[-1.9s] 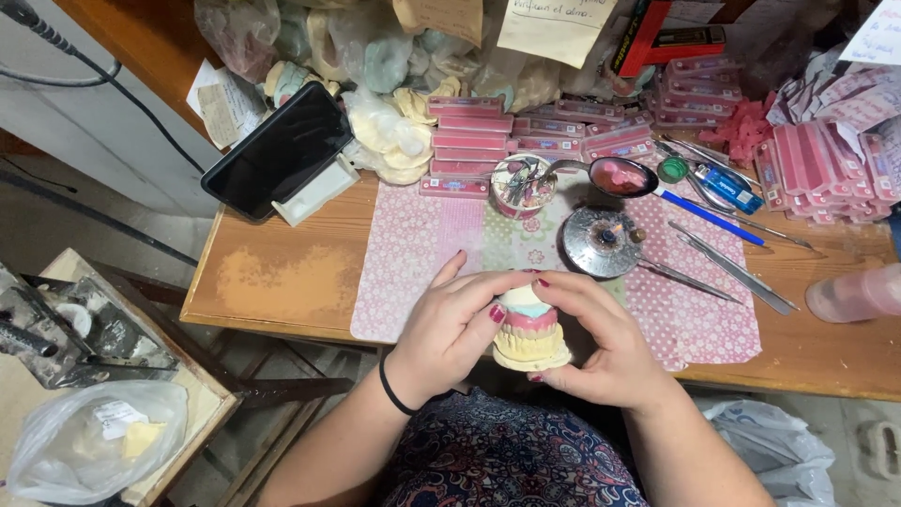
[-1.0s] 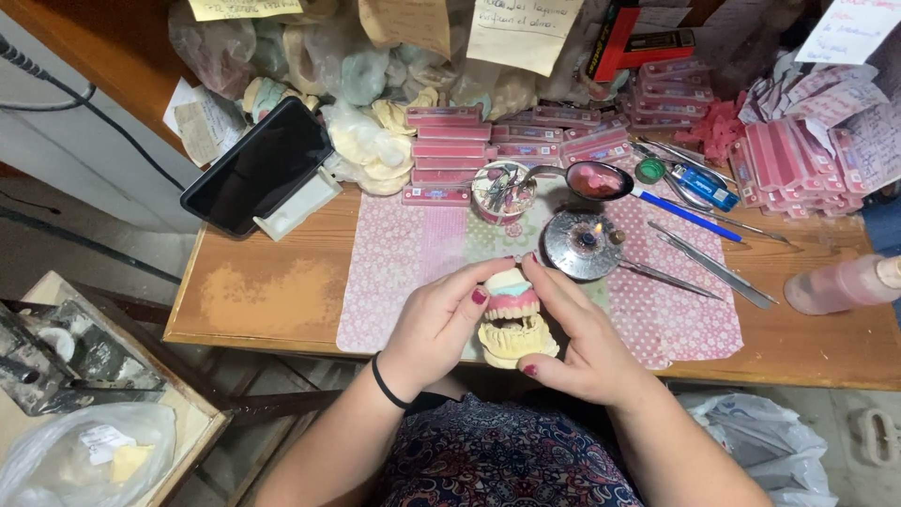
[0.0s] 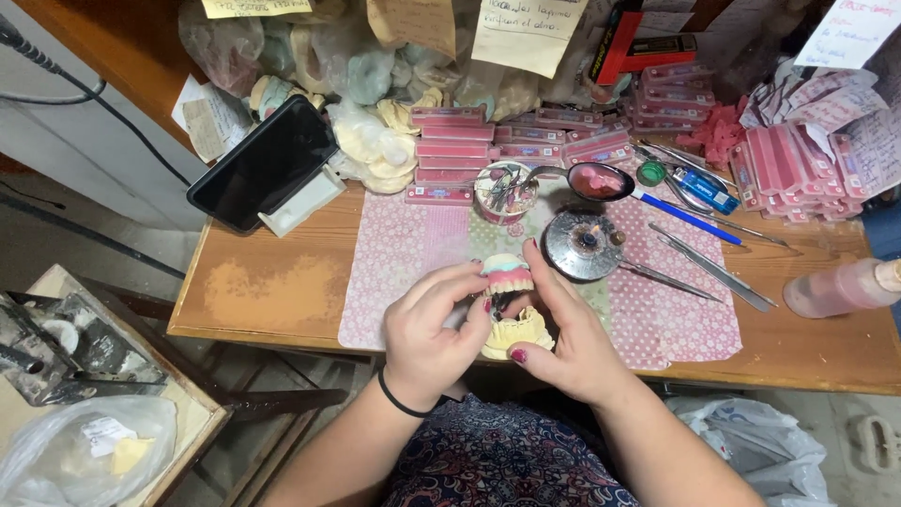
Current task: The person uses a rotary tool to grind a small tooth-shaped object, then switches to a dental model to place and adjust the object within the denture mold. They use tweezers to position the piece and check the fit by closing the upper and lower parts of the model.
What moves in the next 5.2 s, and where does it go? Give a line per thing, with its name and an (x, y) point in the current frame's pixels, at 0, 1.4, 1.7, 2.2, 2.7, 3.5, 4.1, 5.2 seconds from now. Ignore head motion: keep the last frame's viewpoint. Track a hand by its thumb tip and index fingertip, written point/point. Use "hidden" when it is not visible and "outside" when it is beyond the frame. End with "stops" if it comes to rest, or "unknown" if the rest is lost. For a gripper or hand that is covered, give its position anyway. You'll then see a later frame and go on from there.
hinged dental model with pink wax denture: (511, 306) (512, 304) (512, 304) (513, 302) (509, 306) (506, 307) (467, 276) (462, 264)
small artificial tooth: hidden hidden hidden hidden (475, 289) (462, 291) (410, 273) hidden
left hand: (481, 294)/(486, 283) (478, 290)/(489, 288) (480, 290)/(491, 288) (477, 291)/(489, 289) (470, 283)/(483, 273) (461, 286)/(464, 280) (408, 272)/(411, 271) (521, 305)/(520, 298)
right hand: (512, 349)/(530, 246) (507, 351)/(532, 245) (509, 351)/(534, 244) (509, 350)/(534, 244) (509, 350)/(531, 245) (512, 359)/(540, 254) (471, 315)/(486, 229) (526, 302)/(511, 303)

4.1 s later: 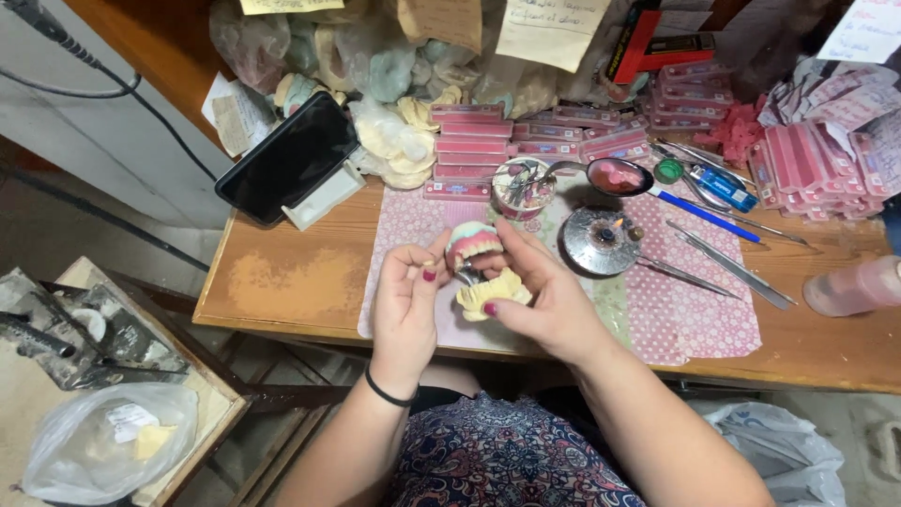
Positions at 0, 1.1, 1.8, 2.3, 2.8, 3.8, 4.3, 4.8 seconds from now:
small artificial tooth: (429, 266) hidden (557, 293) (549, 297) (553, 306) (534, 313) (436, 283) (376, 265)
left hand: (428, 265)/(430, 264) (541, 295)/(539, 288) (544, 289)/(559, 286) (546, 298)/(555, 297) (543, 308)/(557, 309) (532, 311)/(534, 306) unknown
right hand: (488, 308)/(503, 224) (544, 292)/(530, 294) (564, 290)/(548, 308) (554, 302)/(545, 313) (557, 311)/(550, 323) (587, 326)/(579, 340) outside outside

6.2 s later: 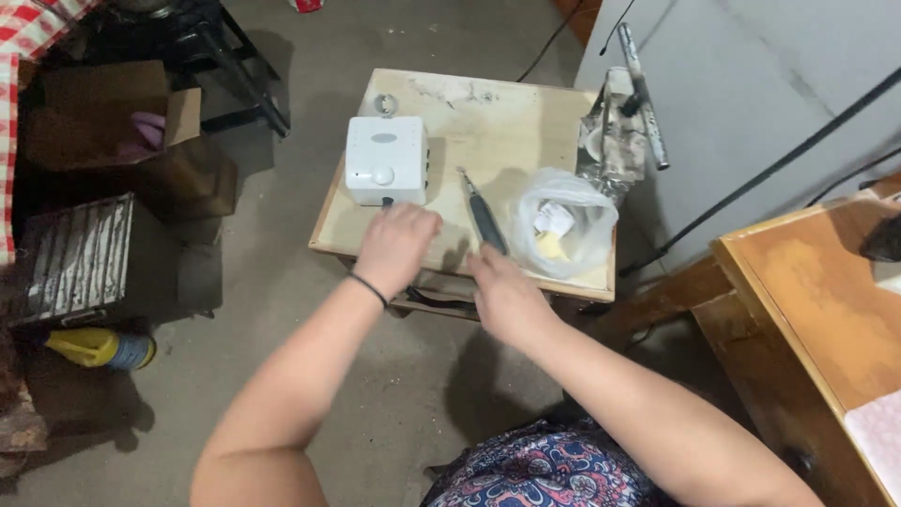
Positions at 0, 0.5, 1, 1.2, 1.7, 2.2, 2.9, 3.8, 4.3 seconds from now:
small artificial tooth: hidden hidden hidden (529, 290) (564, 340) (579, 361) (575, 357) (566, 327) (569, 330)
gray rotary tool handpiece: (483, 220) (472, 198) (547, 266) (577, 293) (620, 337) (637, 351) (632, 347) (612, 345) (607, 346)
left hand: (433, 230)/(433, 232) (407, 206)/(430, 197) (485, 244)/(491, 242) (521, 284)/(525, 282) (566, 342)/(567, 340) (584, 361)/(580, 365) (580, 360)/(577, 360) (575, 338)/(561, 328) (578, 342)/(563, 330)
right hand: (477, 289)/(470, 258) (475, 225)/(487, 191) (510, 268)/(512, 269) (536, 298)/(535, 296) (566, 341)/(565, 350) (579, 357)/(579, 375) (578, 352)/(577, 370) (562, 339)/(584, 350) (562, 337)/(589, 358)

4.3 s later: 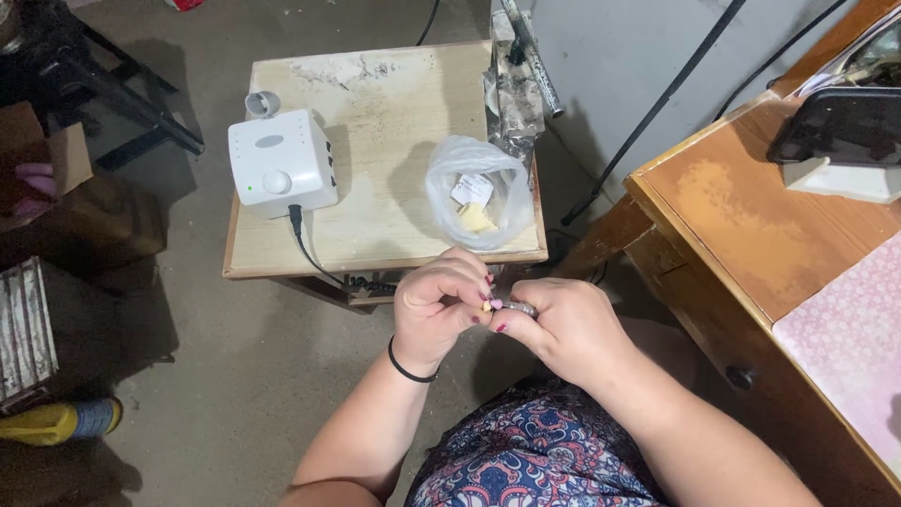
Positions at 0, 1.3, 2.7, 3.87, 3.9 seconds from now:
gray rotary tool handpiece: (534, 311) (535, 311) (559, 309) (541, 314) (542, 314)
left hand: (497, 317)/(483, 306) (501, 316)/(485, 307) (507, 316)/(500, 316) (507, 320)/(494, 312) (507, 319)/(494, 312)
right hand: (490, 312)/(526, 324) (496, 312)/(533, 326) (509, 319)/(508, 321) (498, 317)/(534, 323) (499, 316)/(535, 323)

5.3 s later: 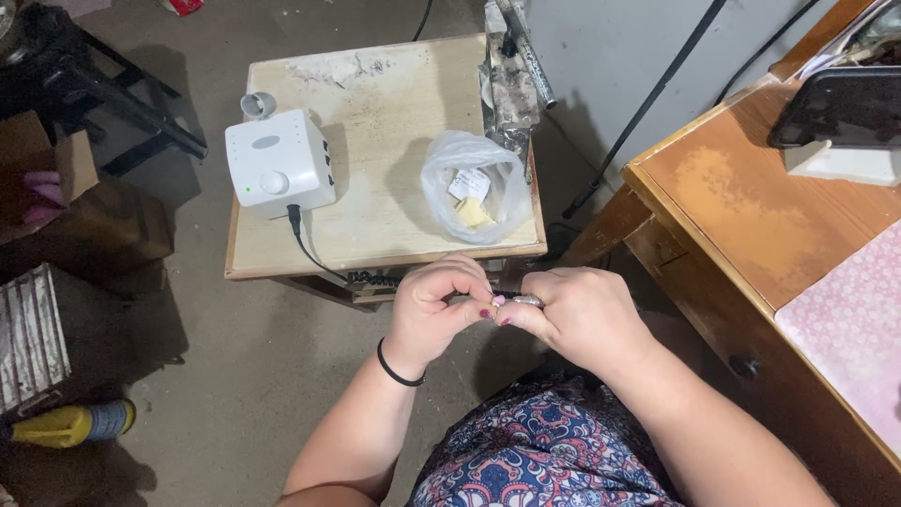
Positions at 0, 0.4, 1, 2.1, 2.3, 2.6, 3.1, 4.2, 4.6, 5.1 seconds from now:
gray rotary tool handpiece: (539, 303) (539, 303) (542, 300) (552, 291) (552, 293) (531, 299) (478, 273) (394, 196) stops
left hand: (503, 304)/(488, 302) (503, 305)/(489, 301) (506, 306)/(492, 302) (502, 300)/(500, 299) (505, 309)/(500, 309) (500, 317)/(497, 316) (336, 199)/(333, 194) (521, 196)/(522, 200) (849, 271)/(844, 254) (883, 259)/(871, 263)
right hand: (496, 311)/(537, 312) (496, 312)/(536, 309) (497, 312)/(535, 304) (505, 301)/(504, 300) (505, 303)/(504, 306) (503, 312)/(499, 311) (458, 286)/(466, 271) (644, 355)/(647, 354) outside outside

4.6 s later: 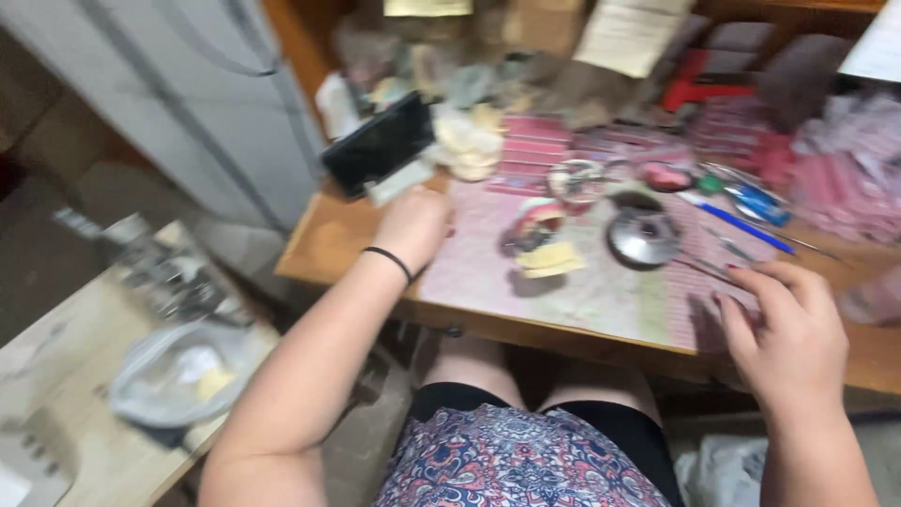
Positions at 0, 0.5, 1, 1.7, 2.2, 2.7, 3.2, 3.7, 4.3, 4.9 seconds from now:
hinged dental model with pink wax denture: (543, 241) (543, 241) (546, 245) (552, 251) (606, 279) (613, 279) (607, 285) stops
slim metal wax spatula: (715, 275) (714, 271) (737, 256) (714, 255) (719, 250) (728, 243) (737, 214) (757, 248) (671, 274) (676, 280)
left hand: (450, 232)/(438, 226) (448, 218)/(453, 221) (507, 230)/(551, 182) (543, 247)/(561, 204) (592, 271)/(598, 233) (601, 271)/(605, 235) (597, 276)/(605, 245) stops
right hand: (726, 297)/(731, 274) (739, 288)/(730, 287) (724, 258)/(720, 244) (728, 252)/(703, 244) (735, 248)/(713, 243) (747, 237)/(729, 235) (753, 208)/(734, 205) (760, 241)/(736, 235) (683, 284)/(662, 274) (685, 287)/(663, 283)

